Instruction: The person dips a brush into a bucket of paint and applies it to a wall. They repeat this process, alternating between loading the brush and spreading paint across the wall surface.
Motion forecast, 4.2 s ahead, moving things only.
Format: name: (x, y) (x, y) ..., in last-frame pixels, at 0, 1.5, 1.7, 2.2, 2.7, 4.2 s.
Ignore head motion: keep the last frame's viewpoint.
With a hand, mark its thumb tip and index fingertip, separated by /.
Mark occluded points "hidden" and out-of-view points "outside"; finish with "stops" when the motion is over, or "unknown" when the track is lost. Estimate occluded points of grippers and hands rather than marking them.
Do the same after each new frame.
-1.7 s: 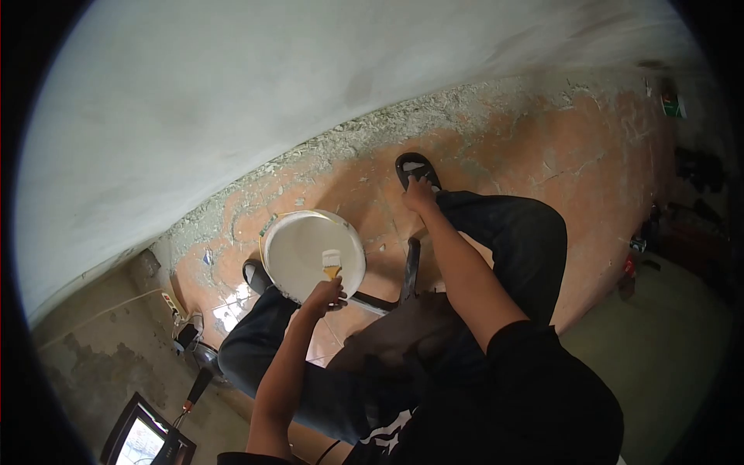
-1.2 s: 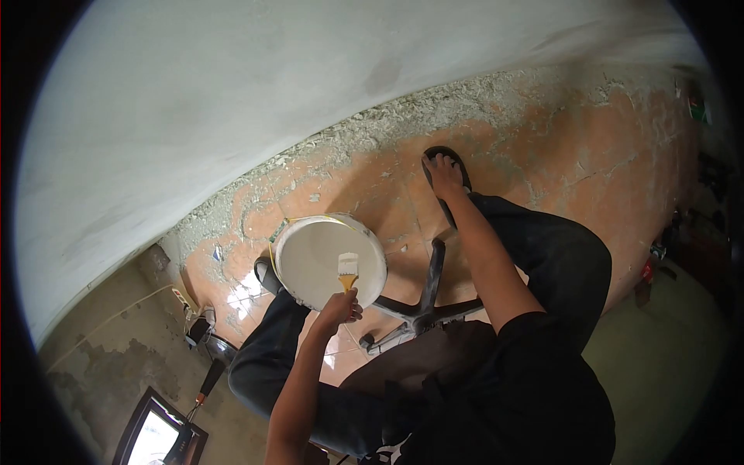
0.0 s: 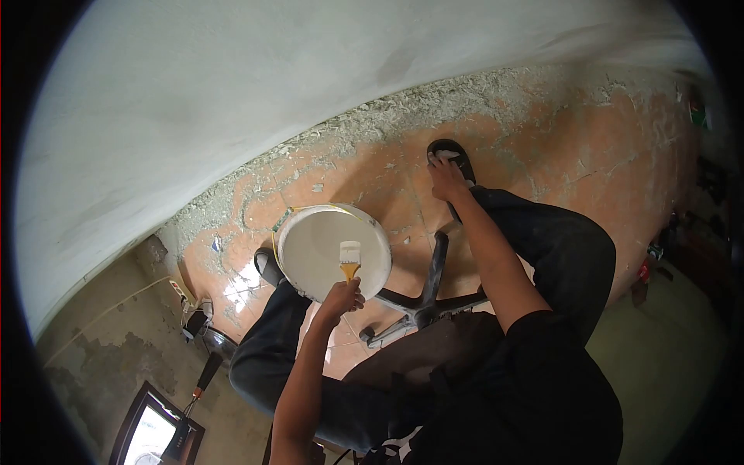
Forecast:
paintbrush with yellow handle: (350, 266) (316, 261) (313, 255) (323, 260) (353, 264) (421, 102)
left hand: (357, 276)/(358, 293) (321, 264)/(339, 269) (320, 261)/(340, 263) (335, 268)/(355, 261) (329, 268)/(327, 272) (316, 256)/(312, 257)
right hand: (438, 182)/(432, 170) (370, 262)/(379, 253) (351, 268)/(362, 264) (337, 292)/(347, 290) (366, 262)/(373, 255) (429, 140)/(419, 146)

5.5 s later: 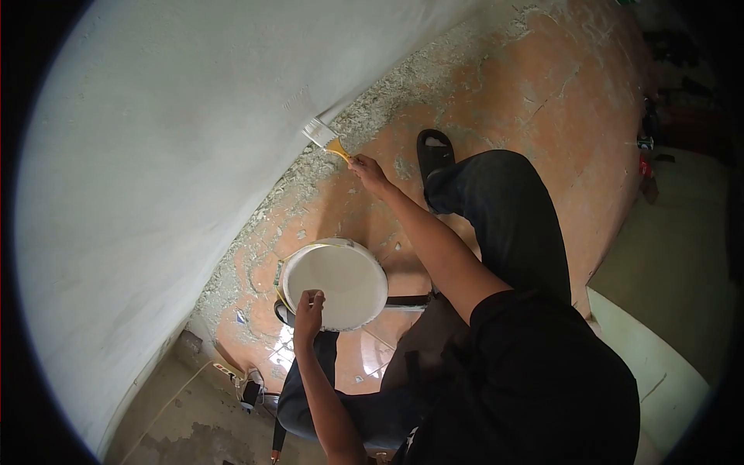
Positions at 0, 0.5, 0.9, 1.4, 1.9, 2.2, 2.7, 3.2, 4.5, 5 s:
paintbrush with yellow handle: (332, 144) (334, 153) (347, 154) (341, 152) (338, 139) (323, 133) (336, 142) (322, 124) (332, 146) (320, 133)
right hand: (350, 160)/(350, 168) (353, 165)/(359, 164) (369, 166)/(372, 157) (364, 169)/(369, 161) (357, 153)/(353, 153) (337, 150)/(335, 146) (350, 155)/(347, 154) (339, 140)/(334, 139) (345, 155)/(351, 157) (332, 142)/(340, 145)

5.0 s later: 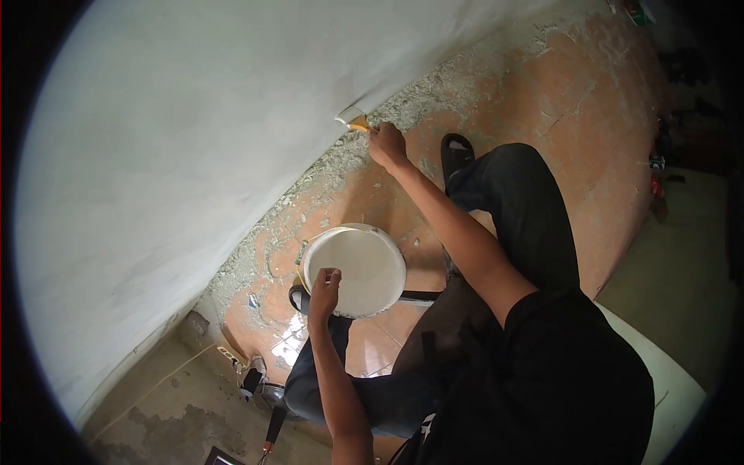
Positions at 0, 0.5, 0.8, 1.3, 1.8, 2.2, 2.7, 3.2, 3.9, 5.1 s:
paintbrush with yellow handle: (358, 122) (394, 105) (382, 108) (360, 123) (368, 144) (377, 167) (374, 277) (378, 273) (354, 277) (386, 274)
left hand: (336, 271)/(335, 273) (329, 273)/(328, 273) (328, 276)/(325, 276) (335, 266)/(331, 265) (339, 268)/(336, 268) (317, 282)/(312, 280) (288, 318)/(286, 312) (284, 314)/(283, 307) (294, 306)/(291, 301) (289, 307)/(286, 301)
right hand: (369, 130)/(375, 135) (411, 121)/(408, 129) (393, 131)/(387, 128) (368, 138)/(364, 136) (378, 155)/(376, 159) (395, 182)/(400, 179) (394, 279)/(395, 266) (386, 277)/(395, 265) (363, 276)/(367, 269) (409, 277)/(406, 269)

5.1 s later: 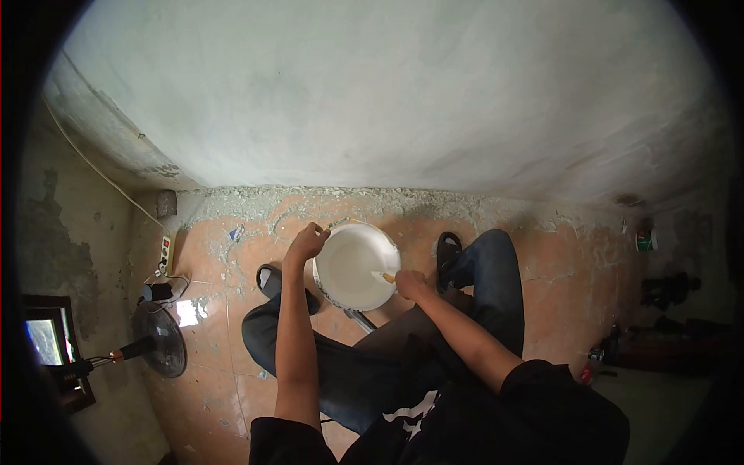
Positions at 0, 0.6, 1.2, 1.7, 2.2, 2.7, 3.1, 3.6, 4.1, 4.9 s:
paintbrush with yellow handle: (388, 278) (386, 275) (441, 218) (452, 175) (436, 182) (425, 195) (449, 185) (446, 173) (436, 192) (422, 201)
left hand: (329, 231)/(319, 231) (329, 229)/(319, 230) (338, 227)/(328, 228) (345, 229)/(334, 231) (349, 230)/(342, 231) (353, 231)/(346, 233) stops
right hand: (405, 289)/(404, 283) (403, 283)/(405, 281) (445, 238)/(436, 242) (453, 187)/(444, 187) (439, 193)/(431, 193) (427, 207)/(421, 209) (451, 197)/(442, 198) (450, 185)/(441, 186) (438, 206)/(430, 209) (427, 211)/(420, 216)

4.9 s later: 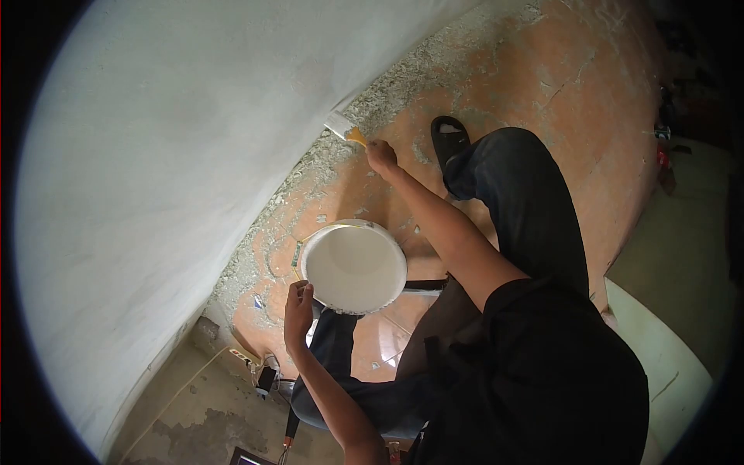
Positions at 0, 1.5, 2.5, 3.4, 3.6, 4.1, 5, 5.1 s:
paintbrush with yellow handle: (352, 134) (355, 114) (353, 128) (378, 104) (387, 110) (341, 93) (370, 124) (364, 148)
left hand: (309, 286)/(307, 284) (305, 289)/(303, 285) (307, 283)/(305, 281) (296, 294)/(293, 289) (294, 296)/(290, 291) (290, 306)/(288, 301) stops
right hand: (368, 140)/(367, 149) (371, 118)/(383, 131) (364, 136)/(369, 145) (400, 118)/(407, 135) (404, 123)/(402, 138) (353, 110)/(349, 120) (380, 134)/(379, 146) (377, 160)/(377, 171)

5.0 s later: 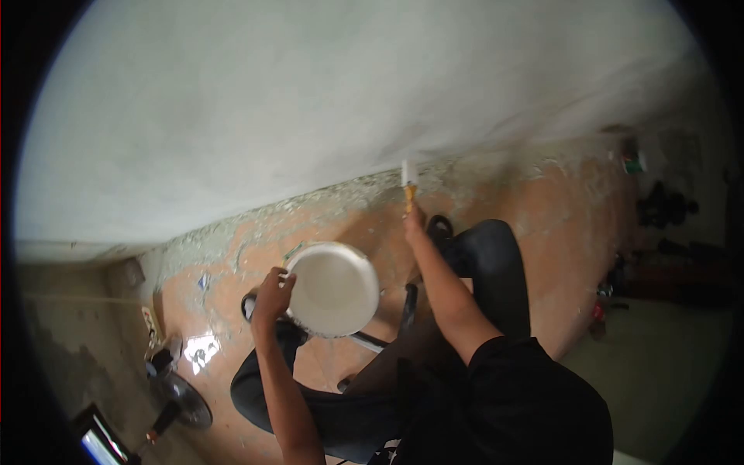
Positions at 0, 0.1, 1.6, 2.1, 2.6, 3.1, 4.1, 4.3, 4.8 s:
paintbrush with yellow handle: (409, 188) (402, 199) (324, 219) (307, 186) (276, 210) (281, 204) (184, 220) (181, 219) (209, 217)
left hand: (293, 275)/(284, 274) (292, 274)/(285, 271) (269, 301)/(263, 302) (270, 284)/(266, 286) (268, 292)/(263, 296) (254, 297)/(261, 296) (244, 305)/(250, 303) (247, 316)/(256, 310) (243, 321)/(253, 313)
right hand: (413, 198)/(406, 207) (406, 212)/(399, 220) (341, 238)/(346, 241) (320, 198)/(327, 195) (291, 222)/(299, 221) (288, 216)/(297, 216) (204, 230)/(206, 230) (198, 233)/(200, 228) (225, 233)/(226, 225)

